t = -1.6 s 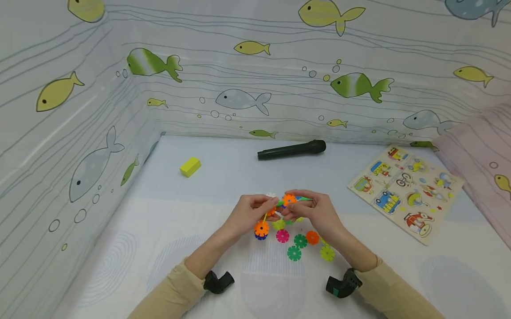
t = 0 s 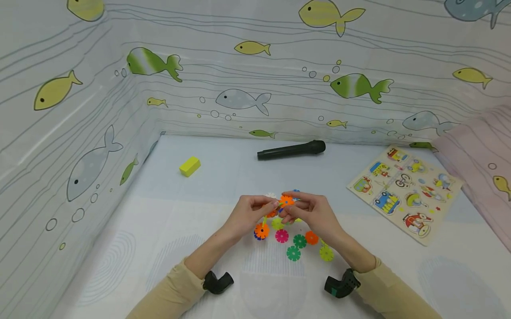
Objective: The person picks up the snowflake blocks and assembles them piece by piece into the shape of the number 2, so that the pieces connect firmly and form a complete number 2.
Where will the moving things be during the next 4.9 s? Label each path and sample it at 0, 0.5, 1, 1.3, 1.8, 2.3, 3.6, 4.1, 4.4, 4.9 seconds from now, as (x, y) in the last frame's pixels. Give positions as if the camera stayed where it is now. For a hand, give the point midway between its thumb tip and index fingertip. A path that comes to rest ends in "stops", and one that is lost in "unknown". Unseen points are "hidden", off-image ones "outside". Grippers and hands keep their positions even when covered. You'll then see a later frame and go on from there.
dark orange snowflake block: (311, 237) (311, 237) (311, 237) (311, 237) (311, 237) (311, 237) (313, 235) (307, 216) (299, 193) (293, 201)
left hand: (275, 206) (275, 203) (278, 202) (278, 201) (275, 200) (271, 196) stops
right hand: (280, 201) (284, 194) (284, 198) (284, 199) (287, 194) (305, 203) (310, 238) (303, 218) (293, 201) (286, 207)

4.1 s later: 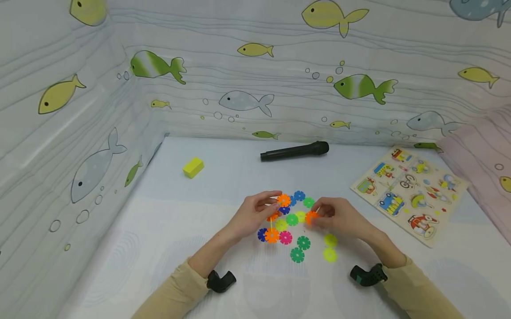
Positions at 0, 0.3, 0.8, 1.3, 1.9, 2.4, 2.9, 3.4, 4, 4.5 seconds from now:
dark orange snowflake block: (311, 218) (303, 195) (297, 203) (293, 204) (293, 204) stops
right hand: (307, 220) (297, 202) (290, 209) (288, 210) (286, 214) stops

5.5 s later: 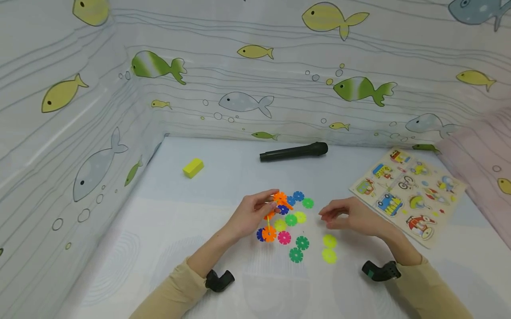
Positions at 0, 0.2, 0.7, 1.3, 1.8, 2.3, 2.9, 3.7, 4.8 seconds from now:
yellow snowflake block: (330, 241) (330, 241) (330, 241) (327, 237) (322, 221) (303, 203) (297, 210) stops
right hand: (319, 222) (321, 233) (322, 244) (320, 242) (315, 224) (299, 204) (293, 211) stops

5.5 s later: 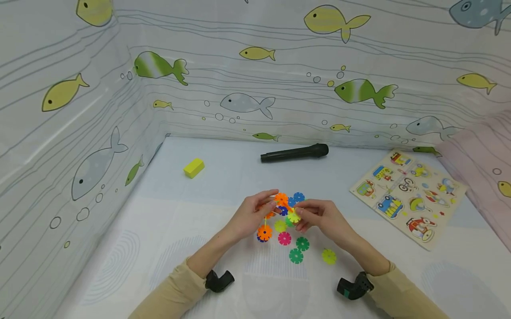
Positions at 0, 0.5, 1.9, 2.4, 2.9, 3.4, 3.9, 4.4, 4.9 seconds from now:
snowflake block chain: (270, 214) (271, 214) (278, 191) (295, 176) (285, 185) (278, 182) stops
orange snowflake block: (281, 199) (282, 202) (298, 194) (311, 188) (302, 197) (295, 193) stops
dark orange snowflake block: (287, 207) (289, 211) (295, 204) (306, 195) (296, 205) (290, 200) stops
yellow snowflake block: (294, 215) (294, 218) (292, 214) (299, 203) (290, 212) (284, 209) stops
yellow snowflake block: (329, 256) (329, 256) (329, 256) (329, 256) (329, 256) (329, 256) (329, 256) (331, 258) (316, 227)
left hand: (273, 199) (275, 201) (270, 192) (266, 200) (286, 212) (280, 208) stops
right hand: (290, 212) (290, 216) (293, 216) (299, 206) (291, 218) (310, 226) (325, 254) (324, 262) (310, 230)

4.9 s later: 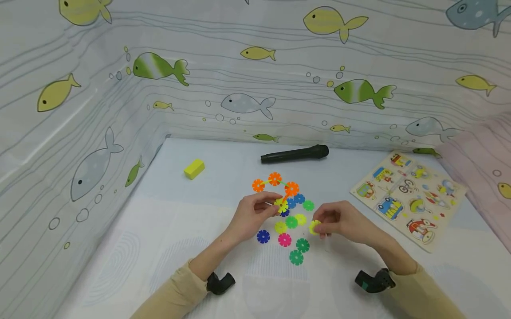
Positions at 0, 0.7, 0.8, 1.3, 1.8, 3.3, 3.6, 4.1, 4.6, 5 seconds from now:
yellow snowflake block: (281, 205) (285, 208) (286, 209) (287, 212) (288, 212) (286, 210) (286, 209) (286, 211) (288, 207) (288, 207)
yellow snowflake block: (315, 227) (282, 220) (282, 220) (282, 220) (283, 221) (282, 219) (282, 220) (280, 221) (281, 216) hidden
right hand: (309, 229) (280, 225) (279, 225) (277, 227) (278, 224) (271, 227) (273, 227) (274, 225) (288, 211) (287, 212)

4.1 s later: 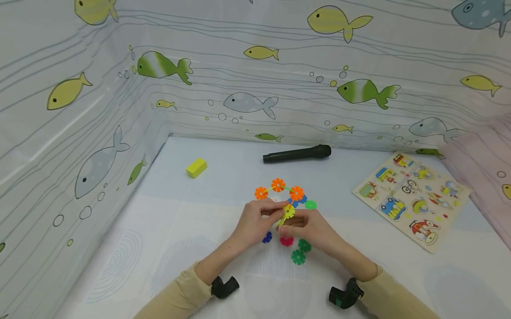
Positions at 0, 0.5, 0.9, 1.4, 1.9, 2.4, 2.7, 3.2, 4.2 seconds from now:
green snowflake block: (304, 245) (304, 245) (304, 245) (304, 245) (304, 245) (304, 245) (304, 245) (305, 243) (282, 223)
right hand: (276, 225) (290, 211) (289, 211) (293, 209) (300, 229) (296, 242) (297, 246) (298, 246) (275, 227)

